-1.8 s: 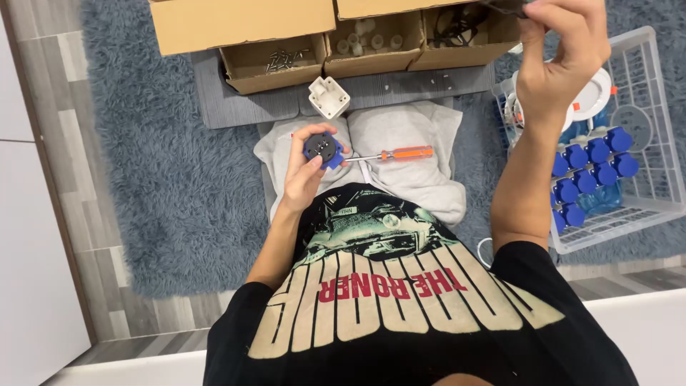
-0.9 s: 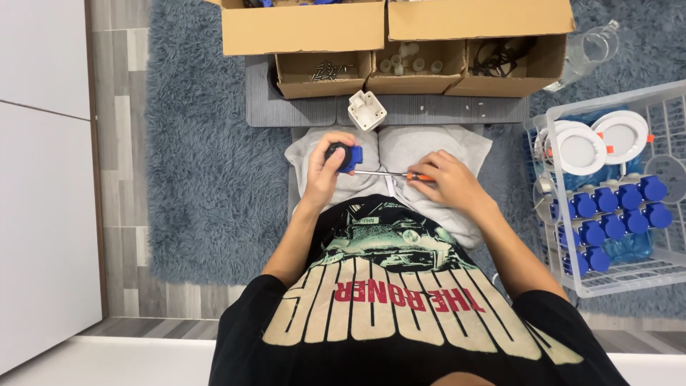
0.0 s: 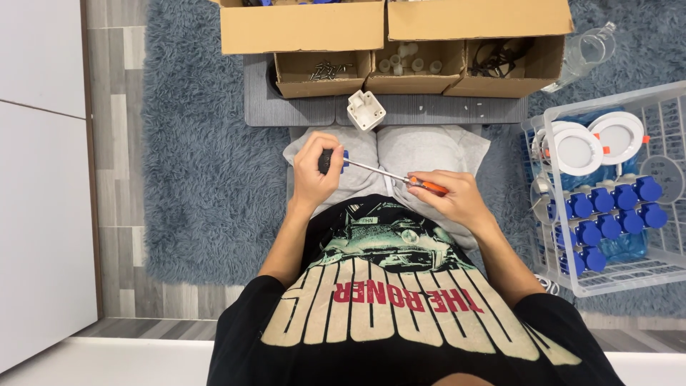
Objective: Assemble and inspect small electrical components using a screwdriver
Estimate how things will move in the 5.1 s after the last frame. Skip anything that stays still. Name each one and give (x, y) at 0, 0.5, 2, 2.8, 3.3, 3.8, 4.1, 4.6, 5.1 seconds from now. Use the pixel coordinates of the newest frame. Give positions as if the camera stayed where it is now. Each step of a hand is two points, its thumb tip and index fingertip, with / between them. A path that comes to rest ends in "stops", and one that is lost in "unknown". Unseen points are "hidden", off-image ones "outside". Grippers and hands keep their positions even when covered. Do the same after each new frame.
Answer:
blue and black socket: (332, 161) (332, 160) (317, 161) (324, 162) (320, 159) (318, 160) (313, 159) (311, 154) (314, 148)
orange-handled screwdriver: (409, 180) (411, 181) (393, 191) (394, 195) (391, 195) (390, 195) (385, 196) (388, 195) (391, 189)
left hand: (342, 146)/(341, 154) (342, 145)/(341, 154) (328, 144)/(327, 157) (337, 143)/(332, 160) (332, 139)/(327, 160) (332, 141)/(326, 160) (327, 139)/(322, 160) (327, 137)/(322, 154) (335, 134)/(324, 151)
right hand: (413, 188)/(410, 177) (415, 188)/(414, 174) (398, 201)/(391, 196) (399, 200)/(392, 200) (394, 199)/(387, 205) (393, 201)/(385, 201) (393, 199)/(385, 203) (390, 204)/(384, 198) (395, 199)/(393, 187)

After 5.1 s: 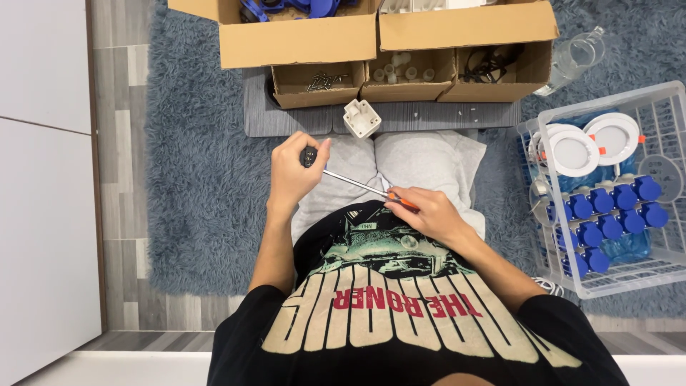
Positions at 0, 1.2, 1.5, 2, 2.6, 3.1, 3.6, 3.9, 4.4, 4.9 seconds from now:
blue and black socket: (309, 157) (323, 158) (322, 158) (321, 163) (319, 161) (320, 163) (292, 152) (316, 150) (380, 164) (384, 178)
left hand: (329, 143)/(319, 159) (340, 140)/(331, 158) (335, 139)/(328, 161) (334, 143)/(329, 166) (330, 142)/(325, 164) (333, 145)/(327, 166) (315, 141)/(306, 146) (344, 158)/(328, 129) (375, 156)/(387, 144) (370, 156)/(390, 161)
right hand: (391, 204)/(389, 192) (397, 202)/(388, 203) (392, 208)/(390, 201) (399, 204)/(388, 207) (394, 205)/(392, 193) (396, 206)/(387, 206) (396, 195)/(395, 181) (396, 188)/(394, 176) (366, 181)/(379, 143) (370, 191)/(379, 155)

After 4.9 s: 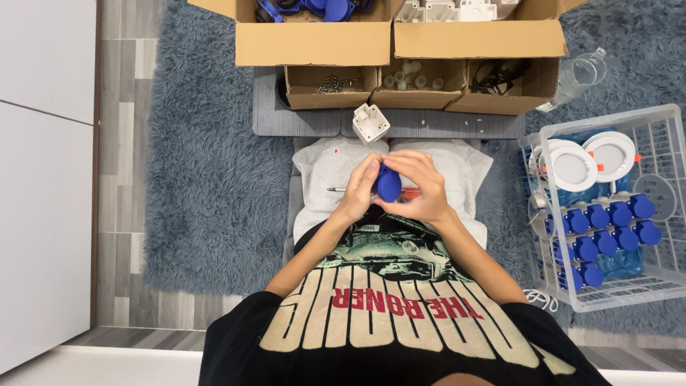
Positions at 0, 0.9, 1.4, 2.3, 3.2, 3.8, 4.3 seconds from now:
blue and black socket: (387, 183) (386, 190) (387, 186) (384, 171) (380, 172) stops
left hand: (374, 161)/(394, 167) (375, 171)/(392, 188) (380, 179)/(395, 167) (389, 193)/(385, 152) (385, 185)/(384, 152) (387, 189)/(384, 163) (385, 184)/(383, 151)
right hand: (373, 195)/(384, 160) (404, 200)/(393, 175) (375, 195)/(389, 165) (386, 184)/(391, 158) (387, 184)/(388, 164) (398, 181)/(395, 158) (385, 186)/(385, 169)

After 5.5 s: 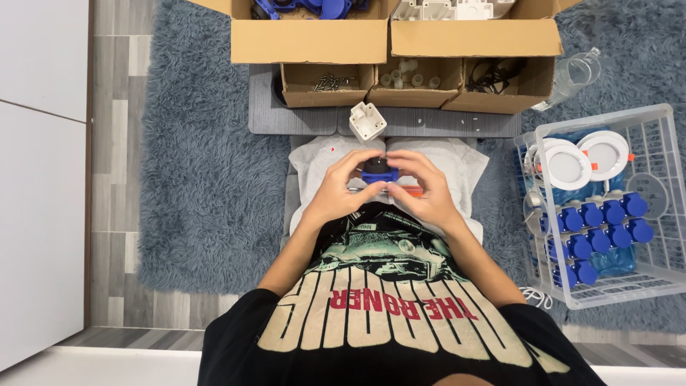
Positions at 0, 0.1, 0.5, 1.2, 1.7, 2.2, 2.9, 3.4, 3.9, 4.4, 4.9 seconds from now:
blue and black socket: (377, 170) (379, 170) (381, 175) (377, 170) (381, 171) (377, 171) (379, 174) (387, 169) (394, 168) (390, 174) (401, 178)
left hand: (385, 184)/(382, 151) (387, 187)/(383, 152) (387, 190)/(388, 160) (383, 182)/(381, 152) (385, 187)/(384, 156) (381, 177)/(381, 151) (387, 188)/(384, 164) (389, 184)/(388, 150) (397, 182)/(398, 161) (395, 190)/(399, 162) (406, 197)/(400, 167)
right hand: (385, 184)/(387, 160) (388, 181)/(389, 153) (392, 179)/(390, 156) (385, 186)/(384, 161) (393, 178)/(390, 155) (386, 185)/(383, 166) (390, 182)/(388, 154) (390, 181)/(392, 158) (405, 163)/(399, 149) (404, 165)/(398, 153) (425, 183)/(412, 147)

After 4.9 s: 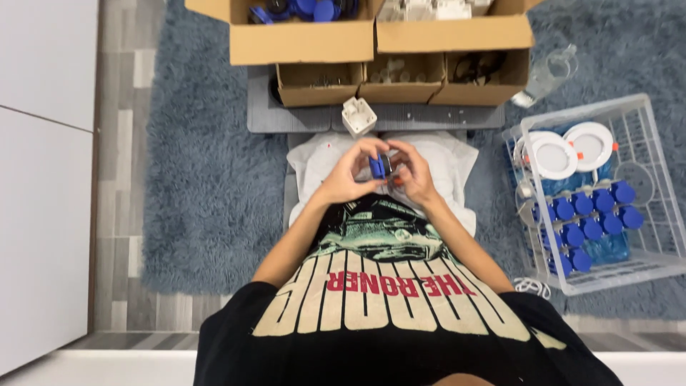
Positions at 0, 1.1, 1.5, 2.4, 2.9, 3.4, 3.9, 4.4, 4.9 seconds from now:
white square plastic housing: (359, 116) (357, 118) (359, 121) (373, 127) stops
left hand: (386, 183)/(379, 155) (344, 115)/(341, 104) (361, 134)/(338, 105) (391, 148)/(365, 109) (389, 145)/(372, 111) (379, 145)/(368, 115) stops
right hand: (402, 169)/(391, 139) (403, 139)/(405, 126) (405, 136)/(408, 119) (400, 121)/(400, 119) (385, 124)/(385, 121) (389, 127)/(387, 121) (377, 131)/(373, 127) (378, 140)/(372, 136) (380, 135)/(372, 134)

